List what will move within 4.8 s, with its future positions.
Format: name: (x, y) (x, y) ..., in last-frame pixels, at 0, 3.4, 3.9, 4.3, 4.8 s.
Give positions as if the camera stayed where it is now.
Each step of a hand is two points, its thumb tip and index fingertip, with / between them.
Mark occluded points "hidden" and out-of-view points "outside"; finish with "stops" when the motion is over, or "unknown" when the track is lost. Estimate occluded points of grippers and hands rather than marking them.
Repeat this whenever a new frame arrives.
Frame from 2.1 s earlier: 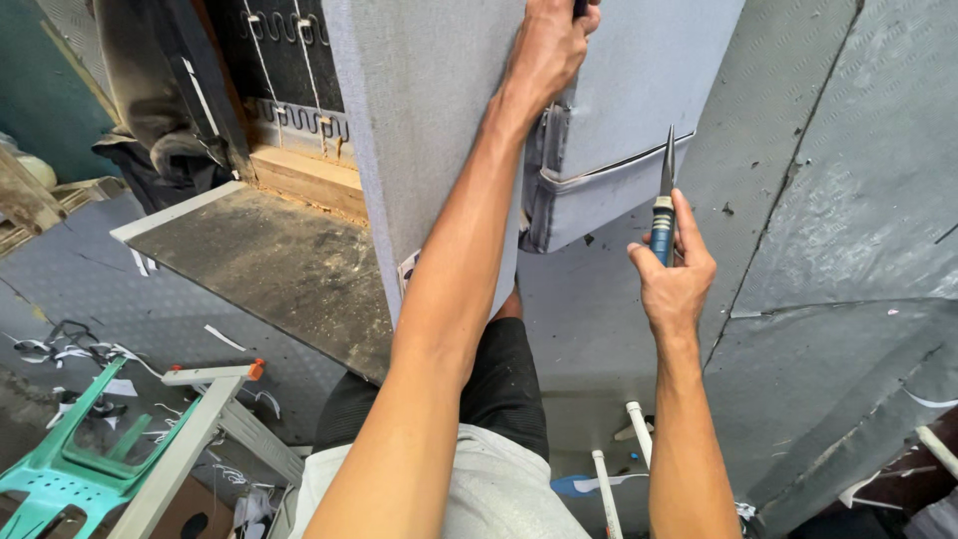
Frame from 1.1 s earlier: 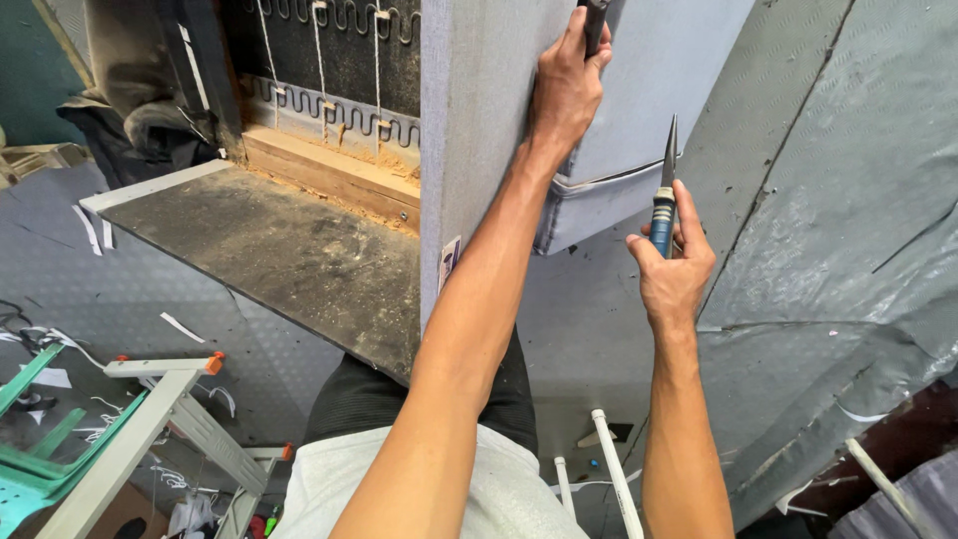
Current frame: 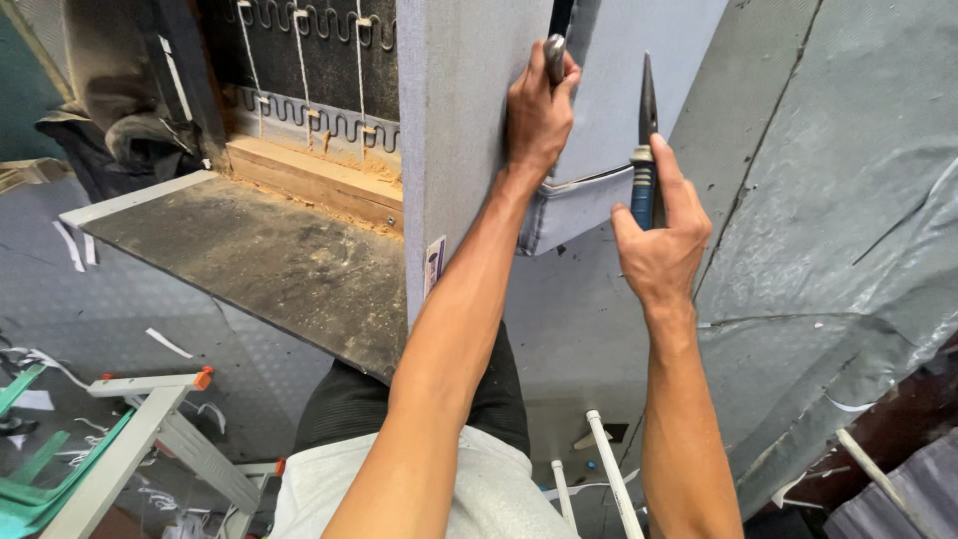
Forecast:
blue-handled long-nose pliers: (644, 153) (562, 181) (559, 176) (531, 208) (582, 231)
right hand: (625, 206)/(661, 134) (566, 207)/(564, 177) (556, 197)/(564, 172) (526, 213)/(532, 185) (570, 255)/(578, 227)

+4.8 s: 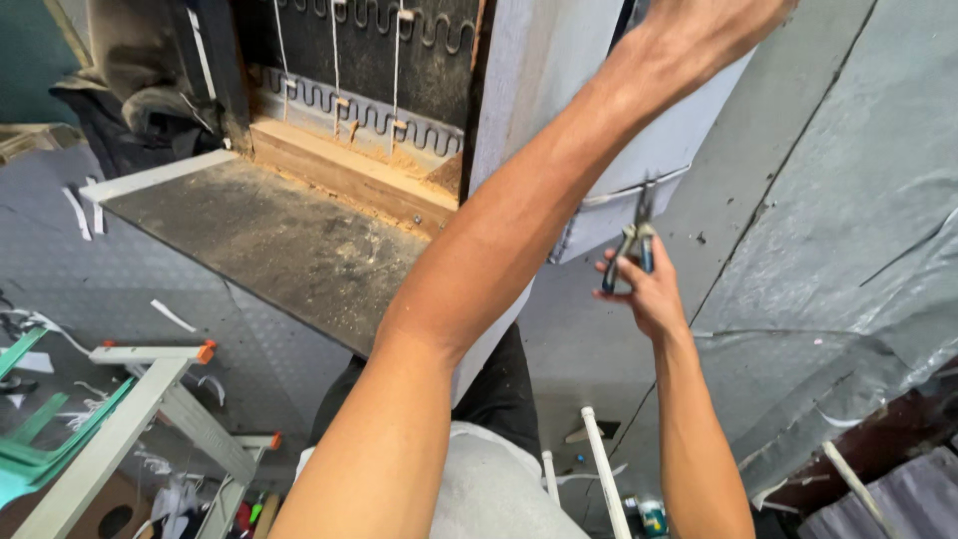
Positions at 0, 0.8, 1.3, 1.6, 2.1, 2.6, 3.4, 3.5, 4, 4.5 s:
blue-handled long-nose pliers: (636, 237) (613, 189) (656, 285) (626, 274) (624, 281) (631, 277) (631, 267) (631, 262) (635, 252) (724, 185)
dark metal chisel: hidden hidden hidden hidden (635, 96) (590, 122) (600, 125) (600, 125) (611, 149) (614, 152)
left hand: (756, 28)/(761, 23) (746, 35)/(747, 28) (722, 44)/(721, 39) (709, 45)/(706, 40) (634, 129)/(642, 114) (609, 138)/(606, 123) (615, 143)/(614, 134) (612, 143)/(613, 132) (622, 159)/(625, 148) (626, 161)/(628, 153)
right hand: (621, 260)/(631, 231) (601, 210)/(620, 183) (644, 292)/(645, 290) (605, 293)/(612, 283) (603, 299)/(609, 288) (610, 293)/(616, 280) (610, 284)/(614, 271) (610, 281)/(615, 268) (612, 274)/(627, 251) (678, 230)/(727, 179)

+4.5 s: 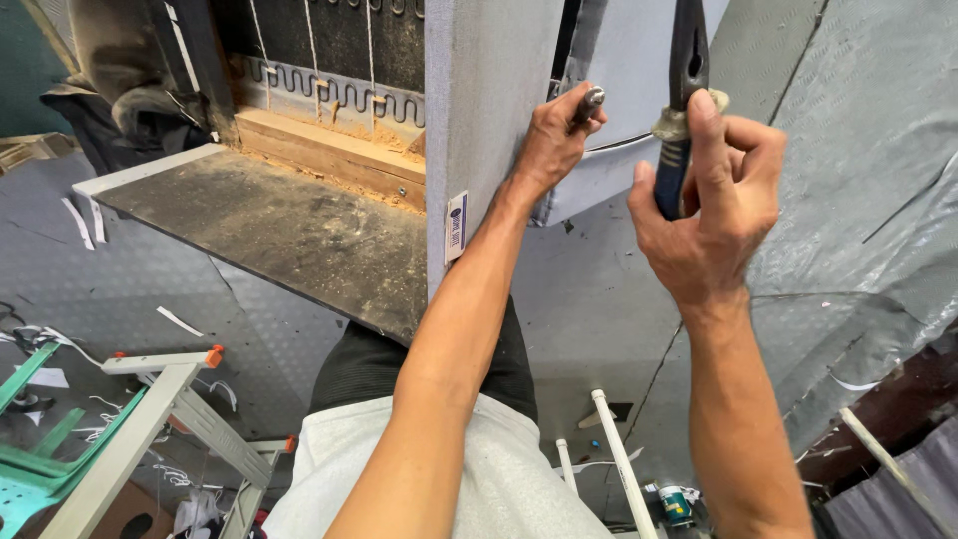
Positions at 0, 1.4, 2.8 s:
blue-handled long-nose pliers: (684, 120) (702, 192) (665, 161)
left hand: (597, 118)/(598, 108) (641, 45)/(645, 43) (591, 112)/(584, 102)
right hand: (643, 173)/(684, 110) (670, 233)/(720, 176) (645, 209)/(684, 142)

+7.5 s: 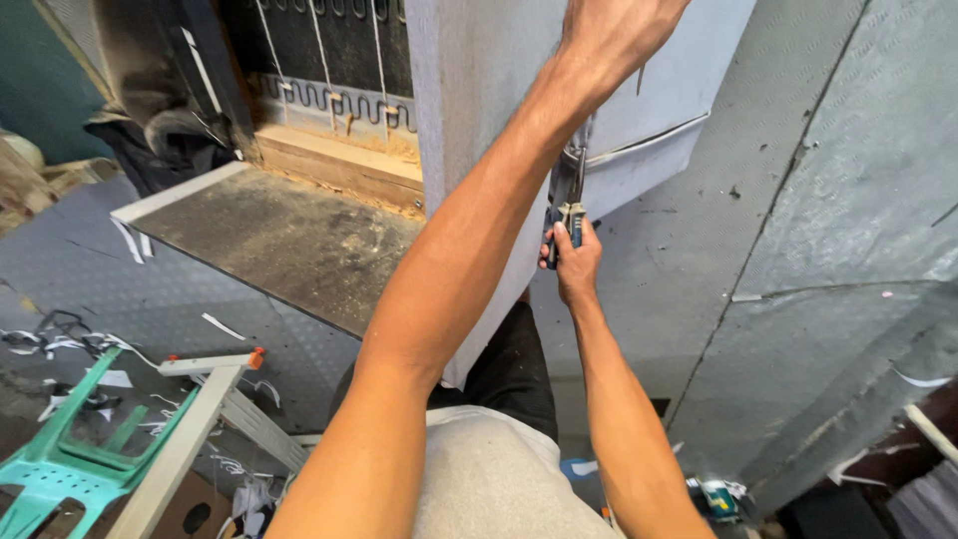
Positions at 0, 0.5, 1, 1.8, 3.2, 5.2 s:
blue-handled long-nose pliers: (569, 213) (610, 190) (654, 258) (652, 243) (622, 241) (603, 134)
dark metal chisel: hidden hidden hidden (689, 133) (659, 136) hidden
thin grey strip: hidden hidden (632, 98) (599, 280) (570, 285) hidden
right hand: (559, 222)/(560, 218) (606, 213)/(614, 211) (656, 246)/(649, 246) (687, 323)/(739, 275) (663, 328)/(711, 285) (585, 170)/(585, 164)

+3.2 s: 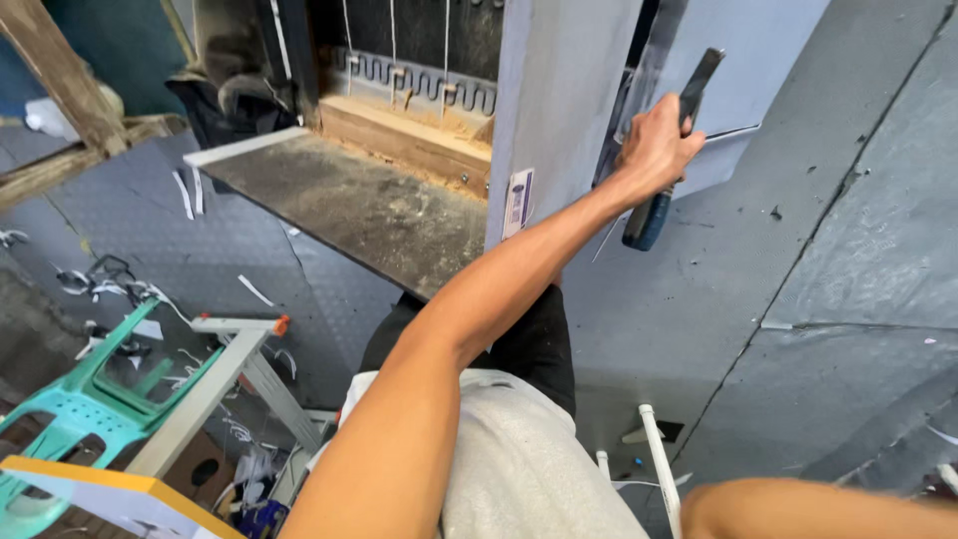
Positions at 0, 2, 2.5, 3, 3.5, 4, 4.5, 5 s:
blue-handled long-nose pliers: (657, 195) (642, 113) (639, 113) (662, 166) (669, 214) (689, 202) (680, 172) (674, 180)
dark metal chisel: (693, 93) hidden hidden hidden (658, 64) (647, 59) (533, 109) (555, 170)
right hand: (696, 298)/(745, 259) (624, 145)/(624, 141) (620, 143)/(622, 137) (641, 190)/(644, 183) (651, 238)/(654, 232) (669, 227)/(672, 216) (668, 203)/(671, 189) (660, 213)/(667, 203)

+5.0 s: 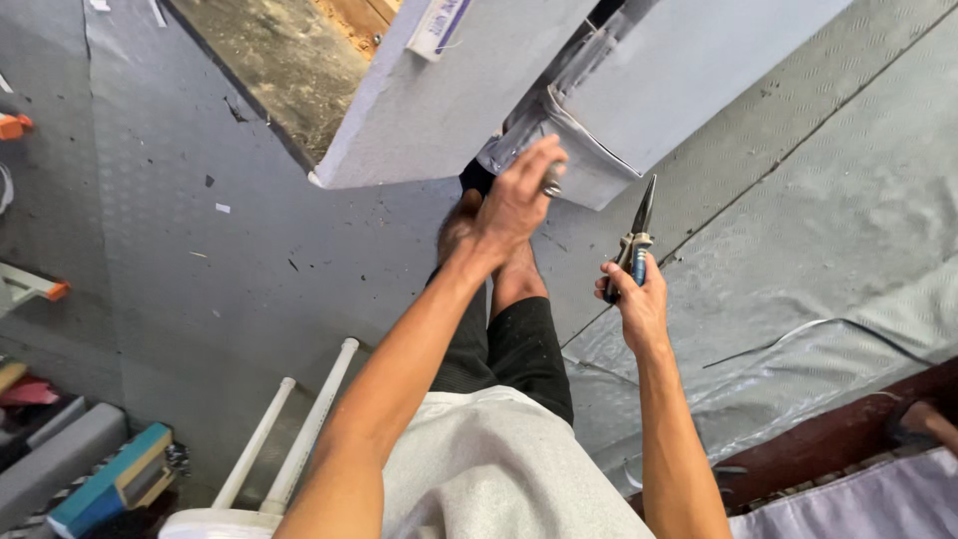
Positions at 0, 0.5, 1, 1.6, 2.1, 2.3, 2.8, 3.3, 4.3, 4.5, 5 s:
blue-handled long-nose pliers: (636, 243) (644, 236) (652, 239) (612, 221) (618, 233) (595, 205) (671, 233) (698, 266) (695, 260) (715, 261) (596, 161)
dark metal chisel: (551, 181) (626, 196) (617, 175) (595, 168) (609, 173) (605, 169) (681, 218) (684, 199) (682, 216) (690, 220) (532, 264)
thin white strip: (594, 139) (594, 139) (594, 139) (594, 139) (594, 139) (594, 139) (600, 131) (591, 123) (600, 133) (605, 158) (447, 255)
left hand: (562, 170)/(563, 156) (605, 184)/(623, 166) (587, 174)/(614, 156) (585, 169)/(592, 150) (592, 163)/(599, 136) (593, 167)/(604, 142) (654, 198)/(663, 184) (656, 180)/(667, 169) (669, 198)/(664, 184) (673, 208)/(666, 200) (517, 264)/(519, 251)
right hand: (611, 267)/(619, 260) (621, 253)/(662, 220) (615, 258)/(674, 217) (588, 255)/(612, 202) (594, 237)/(616, 196) (590, 246)/(603, 204) (630, 258)/(695, 220) (649, 285)/(728, 250) (652, 271)/(717, 248) (679, 272)/(716, 248) (611, 200)/(602, 151)

